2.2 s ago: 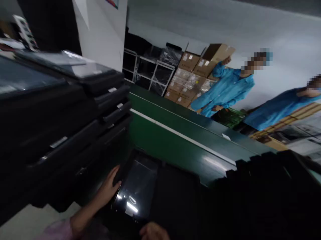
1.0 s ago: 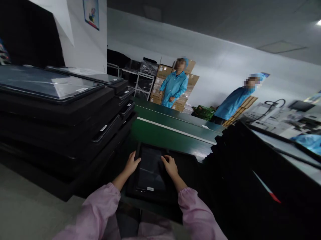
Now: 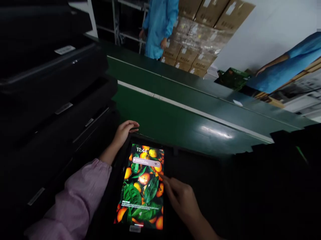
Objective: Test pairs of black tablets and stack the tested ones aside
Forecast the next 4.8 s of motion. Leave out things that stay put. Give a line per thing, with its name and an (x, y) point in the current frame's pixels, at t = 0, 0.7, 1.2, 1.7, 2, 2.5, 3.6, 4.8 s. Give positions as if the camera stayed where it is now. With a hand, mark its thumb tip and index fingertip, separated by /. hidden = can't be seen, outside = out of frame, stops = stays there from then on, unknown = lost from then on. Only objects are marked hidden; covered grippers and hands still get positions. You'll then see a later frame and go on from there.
right hand: (163, 182)/(157, 181) outside (160, 212)/(152, 199) (149, 227)/(145, 230) (148, 224)/(144, 224) outside outside (180, 179)/(179, 186)

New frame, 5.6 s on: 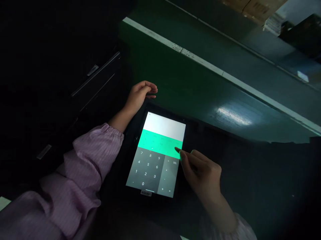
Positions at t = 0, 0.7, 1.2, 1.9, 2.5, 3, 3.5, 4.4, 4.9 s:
right hand: (180, 154)/(173, 154) (158, 166)/(151, 160) (181, 157)/(171, 156) (182, 153)/(173, 150) (186, 157)/(183, 168) (161, 148)/(161, 135) (178, 148)/(169, 137) (174, 148)/(168, 153) (170, 142)/(169, 130)

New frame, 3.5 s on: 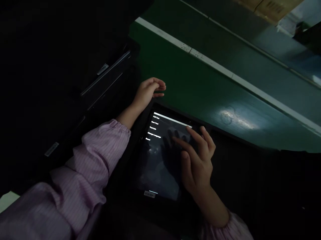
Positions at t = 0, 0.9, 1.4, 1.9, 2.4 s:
right hand: (185, 151)/(175, 139) (181, 151)/(174, 155) (176, 144)/(175, 131) (185, 146)/(175, 140) (174, 149)/(165, 143)

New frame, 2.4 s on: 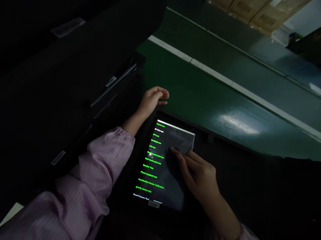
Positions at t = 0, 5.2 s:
black foam tray: (193, 179) outside

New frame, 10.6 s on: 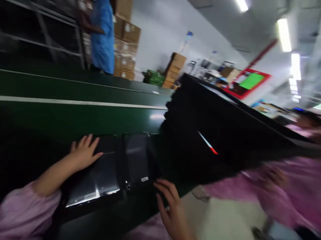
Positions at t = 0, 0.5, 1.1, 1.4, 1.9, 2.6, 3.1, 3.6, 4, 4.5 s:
black foam tray: (122, 175) (122, 167) (124, 157) stops
black tablet: (95, 172) (96, 174) (99, 180) (101, 179) (100, 159) stops
black tablet: (139, 160) (136, 154) (143, 152) (139, 148) stops
left hand: (108, 147)/(105, 136) (105, 152)/(102, 139) (115, 141)/(114, 136) (116, 141)/(116, 137) (68, 181)/(62, 170) (84, 164)/(69, 152) (76, 148)/(68, 143) (89, 181)/(72, 155) (90, 170)/(71, 152) (87, 172)/(73, 152)
right hand: (160, 193)/(154, 184) (140, 145)/(148, 141) (144, 142)/(147, 139) (148, 140)/(149, 138) (151, 145)/(152, 141) (151, 138)/(155, 136) (150, 149)/(156, 138) (148, 163)/(155, 143) (151, 147)/(155, 140) (144, 168)/(147, 172)

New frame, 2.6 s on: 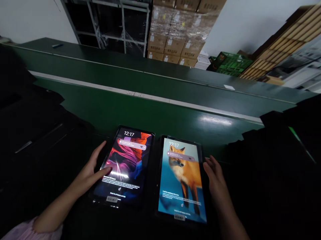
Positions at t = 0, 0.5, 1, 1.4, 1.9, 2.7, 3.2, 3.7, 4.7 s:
left hand: (110, 163)/(104, 141) (108, 141)/(106, 130) (110, 184)/(104, 146) (115, 172)/(104, 143) (111, 174)/(106, 144) (104, 183)/(104, 148) (105, 185)/(107, 148) (99, 147)/(101, 147) (105, 145)/(94, 157)
right hand: (204, 162)/(209, 156) (197, 182)/(212, 162) (187, 202)/(208, 170) (202, 182)/(213, 173) (180, 221)/(182, 235) (187, 207)/(187, 216) unknown

